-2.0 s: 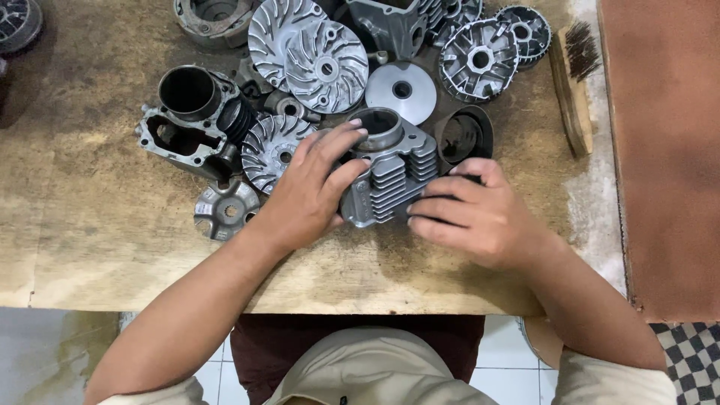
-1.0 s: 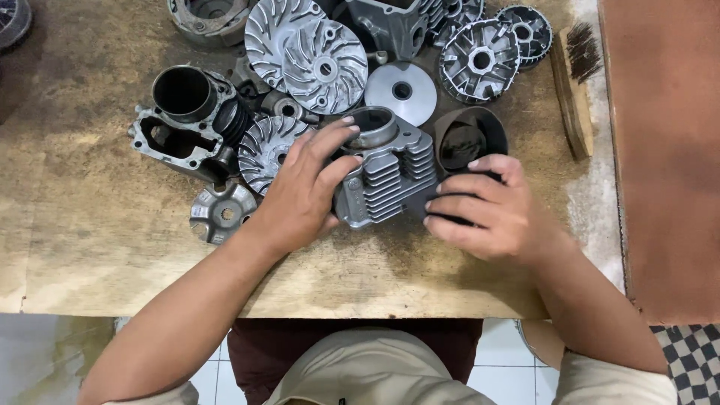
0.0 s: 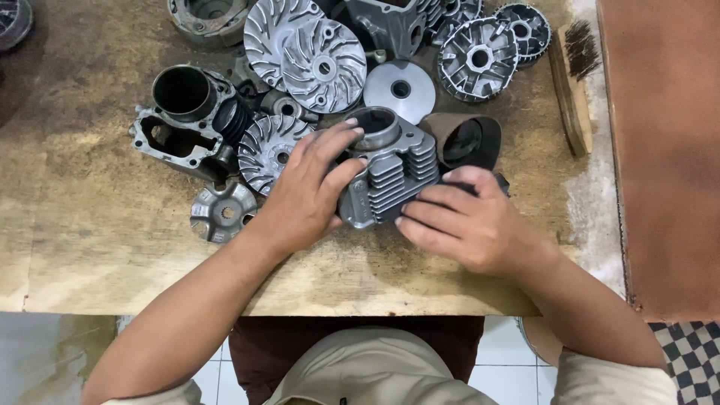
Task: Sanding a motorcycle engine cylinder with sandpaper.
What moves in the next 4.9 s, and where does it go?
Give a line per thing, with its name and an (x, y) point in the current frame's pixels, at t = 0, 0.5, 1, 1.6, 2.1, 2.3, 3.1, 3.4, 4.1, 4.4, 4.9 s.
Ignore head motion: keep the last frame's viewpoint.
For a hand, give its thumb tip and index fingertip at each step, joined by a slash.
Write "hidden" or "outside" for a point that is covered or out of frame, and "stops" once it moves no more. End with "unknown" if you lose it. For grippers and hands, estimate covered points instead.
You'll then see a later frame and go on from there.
coiled dark sandpaper strip: (466, 162) (469, 160) (481, 135) (485, 130) (469, 167) (472, 160) (463, 168) (460, 164) (466, 175) (460, 185) (466, 173)
left hand: (356, 221)/(364, 159) (365, 217)/(370, 159) (357, 206)/(366, 155) (346, 216)/(364, 157) (351, 229)/(369, 163) (357, 217)/(375, 167) (340, 192)/(367, 176) (340, 197)/(361, 178) (336, 194)/(362, 179) (346, 205)/(357, 176) (345, 204)/(360, 176)
right hand: (408, 233)/(399, 225) (413, 235)/(400, 226) (433, 212)/(421, 210) (455, 188)/(448, 192) (413, 248)/(392, 227) (431, 239)/(406, 221) (409, 241)/(395, 231) (403, 227)/(407, 228) (399, 231)/(419, 235) (381, 249)/(394, 253) (401, 240)/(420, 241)

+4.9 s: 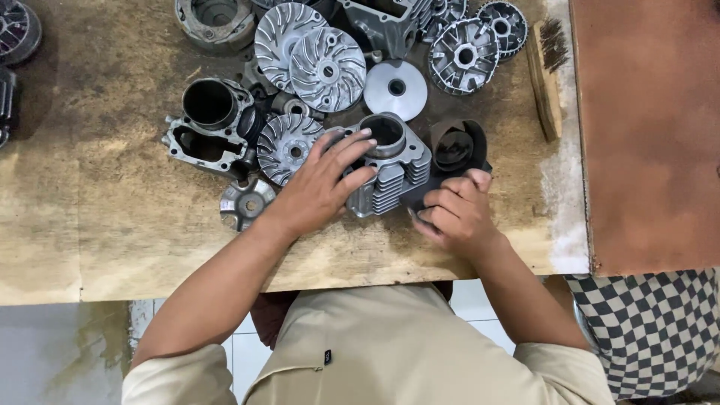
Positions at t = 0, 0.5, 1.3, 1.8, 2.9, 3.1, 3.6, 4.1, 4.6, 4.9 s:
coiled dark sandpaper strip: (458, 160) (449, 151) (450, 158) (455, 160) (460, 165) (459, 162) (460, 165) (483, 148) (468, 144) (459, 151)
left hand: (361, 191)/(374, 168) (352, 185)/(376, 169) (368, 194)/(375, 163) (365, 194)/(377, 164) (362, 196)/(377, 161) (365, 198)/(374, 163) (365, 207)/(374, 160) (368, 193)/(375, 159) (362, 209)/(373, 162) (370, 209)/(374, 160)
right hand: (406, 217)/(421, 217) (409, 216)/(424, 210) (421, 214)/(418, 212) (416, 217)/(416, 217) (405, 224)/(403, 224) (413, 220)/(412, 220) (407, 225)/(403, 220) (460, 212)/(447, 208) (447, 205)/(439, 202) (422, 210)/(421, 210)

